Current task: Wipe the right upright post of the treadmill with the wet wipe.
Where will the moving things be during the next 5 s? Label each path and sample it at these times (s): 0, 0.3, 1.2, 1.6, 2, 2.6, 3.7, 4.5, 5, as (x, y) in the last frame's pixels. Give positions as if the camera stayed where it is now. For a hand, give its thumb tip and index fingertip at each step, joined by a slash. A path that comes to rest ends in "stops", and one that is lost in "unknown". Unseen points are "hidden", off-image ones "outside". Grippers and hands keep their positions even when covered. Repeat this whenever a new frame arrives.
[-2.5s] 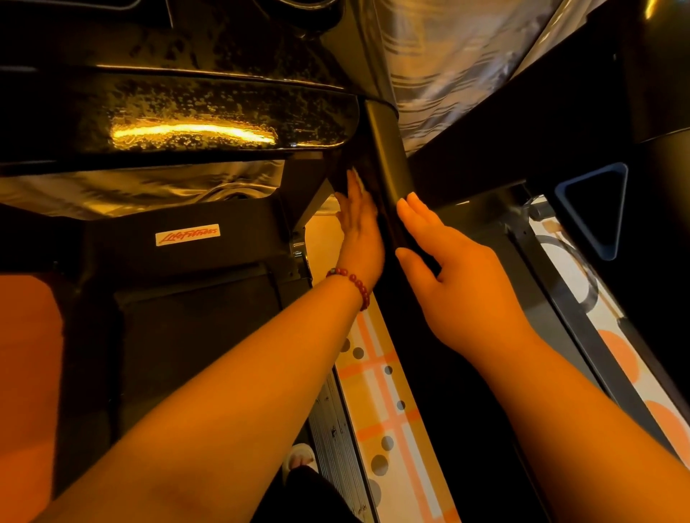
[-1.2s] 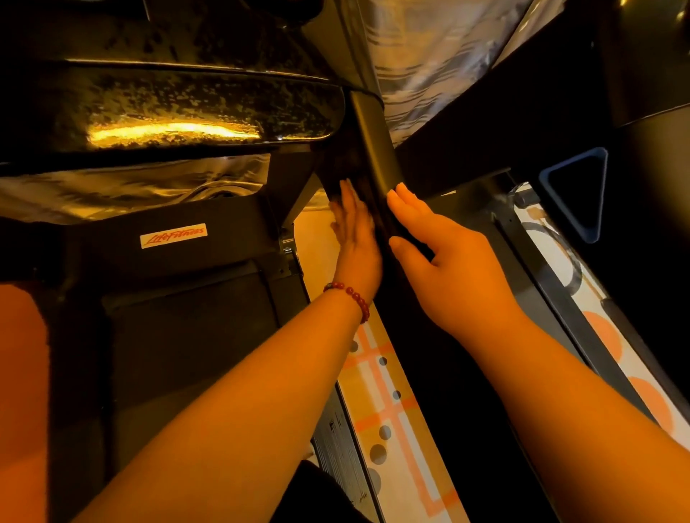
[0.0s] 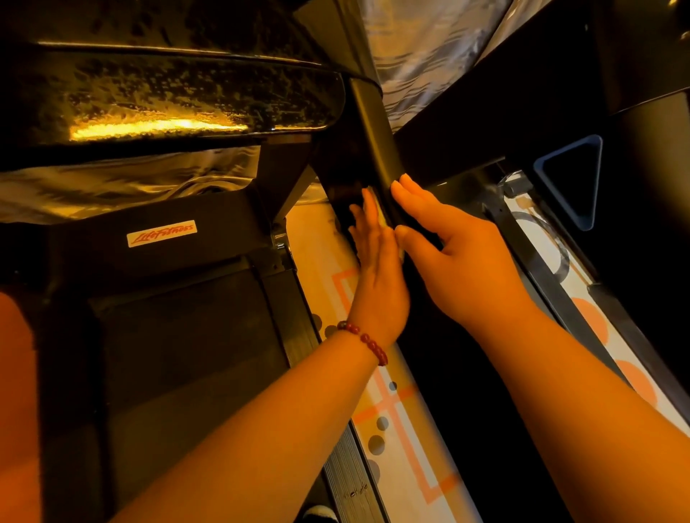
white wet wipe: (401, 254) (404, 261) (411, 278) hidden hidden hidden (434, 309) (435, 323) (440, 341)
left hand: (390, 219)/(370, 183) (380, 211)/(355, 181) (409, 247)/(376, 208) (394, 239)/(365, 210) (375, 228)/(347, 204) (399, 266)/(368, 231) (414, 276)/(382, 242) (431, 291)/(393, 254) (429, 305)/(396, 270)
right hand: (397, 225)/(398, 170) (400, 228)/(400, 175) (419, 269)/(417, 208) (418, 267)/(418, 208) (418, 267)/(418, 209) (419, 263)/(419, 208) (455, 331)/(458, 275) (456, 336)/(457, 276) (470, 374)/(484, 302)

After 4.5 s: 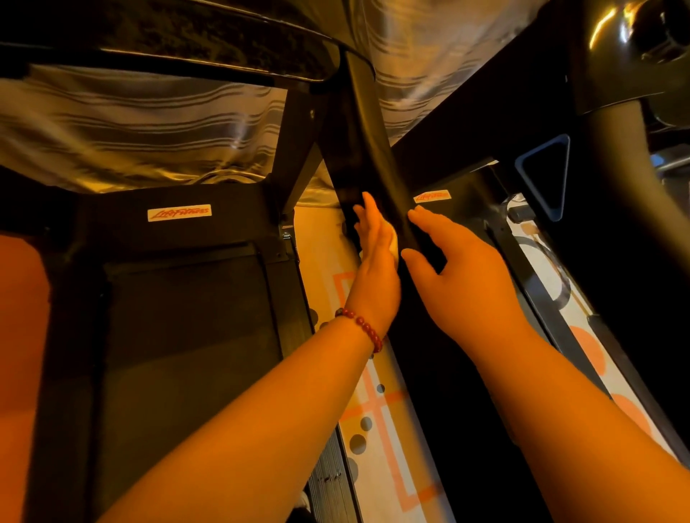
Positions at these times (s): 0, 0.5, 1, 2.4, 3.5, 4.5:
white wet wipe: (394, 247) (396, 262) (398, 264) (406, 272) (412, 297) (429, 336)
left hand: (389, 215)/(365, 189) (387, 225)/(365, 201) (393, 229)/(369, 198) (394, 241)/(369, 212) (409, 259)/(378, 228) (430, 296)/(401, 258)
right hand: (404, 247)/(410, 201) (411, 275)/(429, 224) (410, 275)/(427, 226) (410, 274)/(428, 226) (429, 312)/(450, 256) (432, 315)/(452, 259)

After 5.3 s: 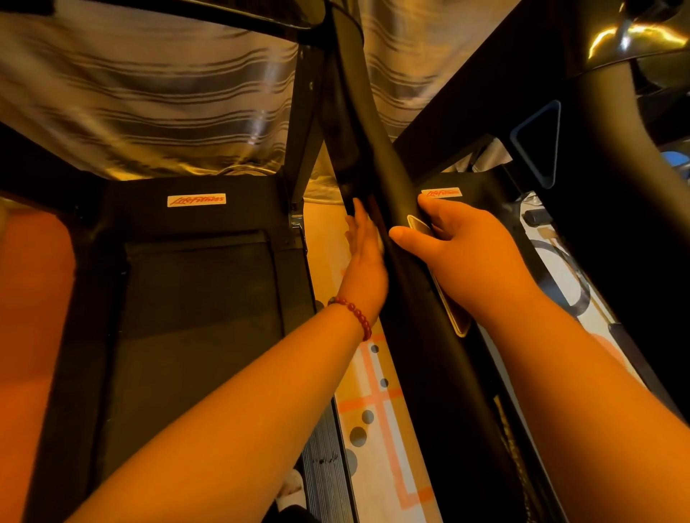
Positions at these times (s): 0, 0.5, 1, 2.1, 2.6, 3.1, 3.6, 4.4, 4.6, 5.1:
white wet wipe: (389, 253) (388, 254) (384, 258) (399, 281) (410, 300) (411, 308) (409, 304) (396, 279) (415, 301) (414, 313)
left hand: (389, 225)/(367, 201) (393, 220)/(372, 194) (390, 234)/(370, 217) (400, 232)/(375, 203) (421, 253)/(390, 210) (400, 266)/(382, 236) (415, 254)/(396, 227) (387, 231)/(357, 216) (402, 266)/(376, 227) (406, 274)/(379, 237)
right hand: (392, 224)/(420, 184) (390, 221)/(419, 183) (389, 223)/(415, 183) (403, 266)/(415, 262) (404, 264)/(417, 273) (407, 263)/(419, 265) (408, 262)/(421, 248) (404, 312)/(434, 285) (409, 322)/(438, 325) (412, 318)/(432, 312)

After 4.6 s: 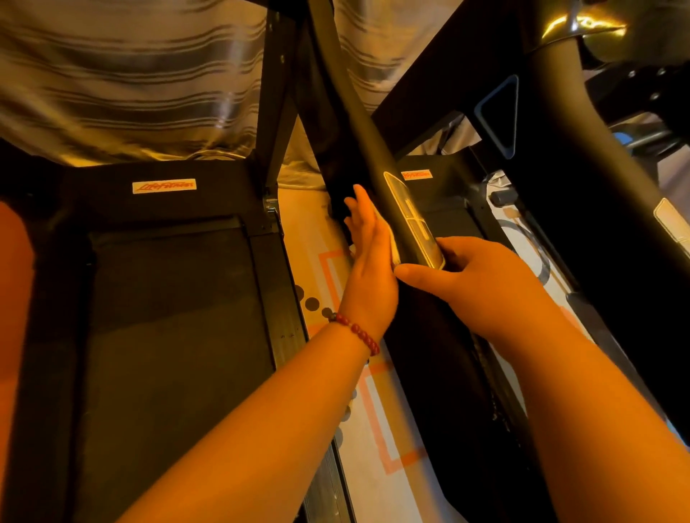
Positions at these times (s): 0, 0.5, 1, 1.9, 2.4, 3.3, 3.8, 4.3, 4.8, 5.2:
white wet wipe: (394, 248) (392, 260) (396, 275) (424, 313) (436, 320) (424, 332) (429, 346) (434, 358) (448, 408) (451, 371)
left hand: (381, 215)/(355, 181) (384, 225)/(358, 192) (393, 230)/(365, 204) (413, 272)/(391, 242) (470, 303)/(417, 240) (440, 320)/(407, 269) unknown
right hand: (389, 263)/(414, 266) (392, 260)/(409, 258) (396, 259)/(412, 255) (397, 272)/(409, 265) (427, 336)/(425, 291) (423, 339)/(437, 298) (431, 364)/(443, 301) (456, 402)/(474, 308) (454, 389)/(469, 313) (457, 398)/(477, 307)

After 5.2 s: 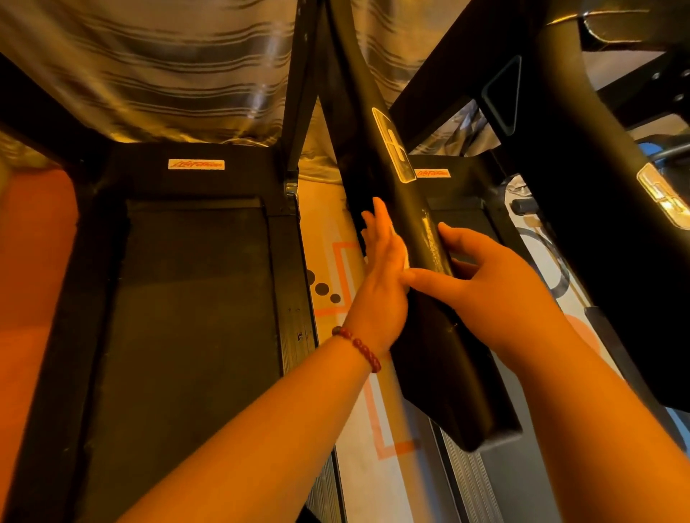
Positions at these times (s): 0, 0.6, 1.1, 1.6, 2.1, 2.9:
white wet wipe: (404, 258) (392, 265) (405, 294) (409, 315) (413, 333) (421, 341)
left hand: (401, 228)/(379, 196) (396, 233)/(377, 201) (410, 256)/(389, 219) (420, 278)/(394, 240) (433, 301)/(397, 253) (427, 292)/(395, 254)
right hand: (402, 268)/(435, 211) (414, 303)/(436, 228) (417, 312)/(448, 244) (416, 313)/(450, 246) (418, 306)/(450, 244) (414, 299)/(440, 257)

